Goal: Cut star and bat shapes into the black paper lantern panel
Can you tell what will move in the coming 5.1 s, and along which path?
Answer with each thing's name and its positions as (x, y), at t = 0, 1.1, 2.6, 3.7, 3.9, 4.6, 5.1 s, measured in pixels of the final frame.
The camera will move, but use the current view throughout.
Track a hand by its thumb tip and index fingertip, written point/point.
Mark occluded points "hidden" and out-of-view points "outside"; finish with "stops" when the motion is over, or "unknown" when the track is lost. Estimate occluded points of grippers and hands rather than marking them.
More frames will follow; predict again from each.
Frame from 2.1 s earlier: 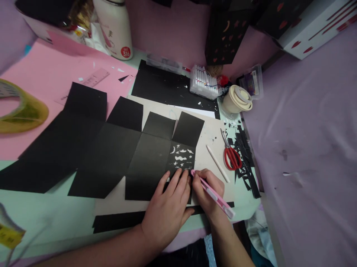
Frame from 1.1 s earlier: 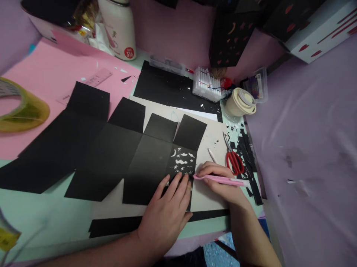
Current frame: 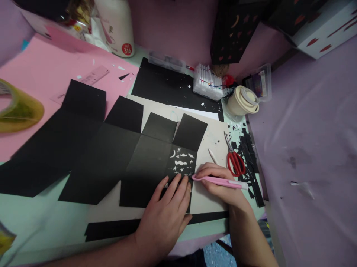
pink craft knife: (220, 182) (221, 181) (220, 183) (220, 183) (224, 182) (204, 182) (202, 184)
right hand: (202, 181)/(196, 180) (202, 180)/(197, 179) (202, 182)/(196, 179) (203, 180)/(197, 179) (205, 179)/(201, 178) (194, 177)/(196, 174) (193, 177)/(197, 176)

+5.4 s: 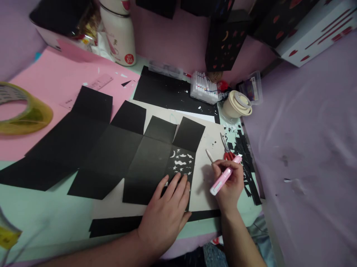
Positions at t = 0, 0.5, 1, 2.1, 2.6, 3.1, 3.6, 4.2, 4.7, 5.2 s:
pink craft knife: (225, 175) (225, 182) (219, 188) (219, 186) (218, 186) (215, 188) (215, 188) (215, 187) (216, 185) (214, 167)
right hand: (214, 166)/(222, 167) (210, 172)/(203, 165) (200, 179)/(201, 179) (201, 177)/(201, 179) (200, 178)/(201, 180) (199, 181)/(200, 181) (199, 181)/(200, 182) (199, 180)/(199, 182) (200, 179)/(199, 179) (199, 174)/(197, 171)

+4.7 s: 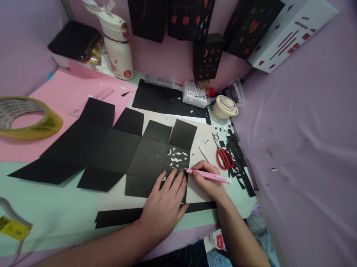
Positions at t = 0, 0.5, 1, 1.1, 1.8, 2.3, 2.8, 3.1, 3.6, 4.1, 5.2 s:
pink craft knife: (209, 176) (206, 160) (205, 159) (205, 159) (206, 158) (209, 159) (202, 174) (208, 169) (204, 168) (199, 162) (200, 171)
left hand: (190, 201)/(187, 178) (190, 202)/(187, 179) (191, 202)/(187, 180) (191, 202)/(187, 180) (190, 202)/(187, 179) (191, 202)/(186, 180) (183, 191)/(187, 180) (188, 198)/(191, 182) (182, 190)/(183, 173) (181, 189)/(183, 173) (181, 154)/(183, 159)
right hand: (194, 172)/(194, 173) (193, 168)/(191, 166) (192, 166)/(190, 166) (191, 165)/(190, 166) (192, 163)/(191, 166) (196, 161)/(194, 158) (194, 167)/(193, 162) (192, 163)/(199, 160) (197, 159)/(196, 159) (189, 159)/(194, 156) (188, 165)/(194, 161)

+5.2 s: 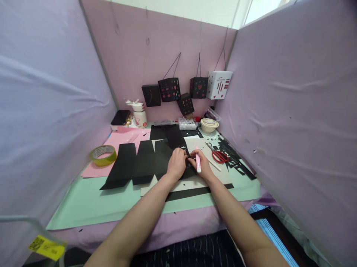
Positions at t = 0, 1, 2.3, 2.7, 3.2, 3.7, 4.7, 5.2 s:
left hand: (184, 155)/(185, 157) (181, 160)/(182, 151) (193, 173)/(189, 161) stops
right hand: (189, 159)/(192, 156) (190, 160)/(191, 159) (196, 160)/(197, 164) stops

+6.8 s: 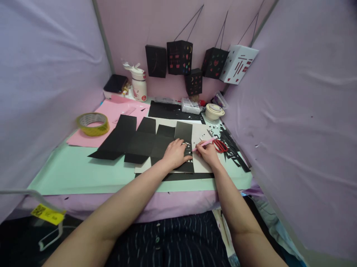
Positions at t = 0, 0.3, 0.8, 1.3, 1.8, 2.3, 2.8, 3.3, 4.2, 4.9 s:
pink craft knife: (205, 144) (206, 144) (205, 144) (205, 144) (206, 148) (205, 155) stops

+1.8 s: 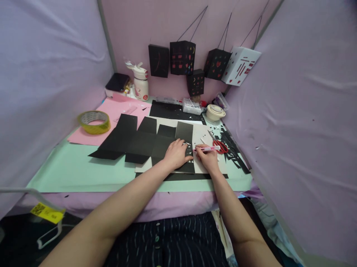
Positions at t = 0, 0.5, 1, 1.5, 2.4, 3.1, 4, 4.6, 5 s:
pink craft knife: (208, 149) (206, 156) (207, 155) (207, 154) (208, 154) (208, 154) (207, 159) (209, 156) (197, 157)
right hand: (197, 148)/(196, 149) (196, 151)/(197, 155) (198, 151)/(199, 156) (197, 151)/(198, 156) (198, 151)/(199, 156) (199, 153)/(196, 148) (197, 158)/(197, 158) (201, 152)/(199, 148) (193, 155)/(191, 154)

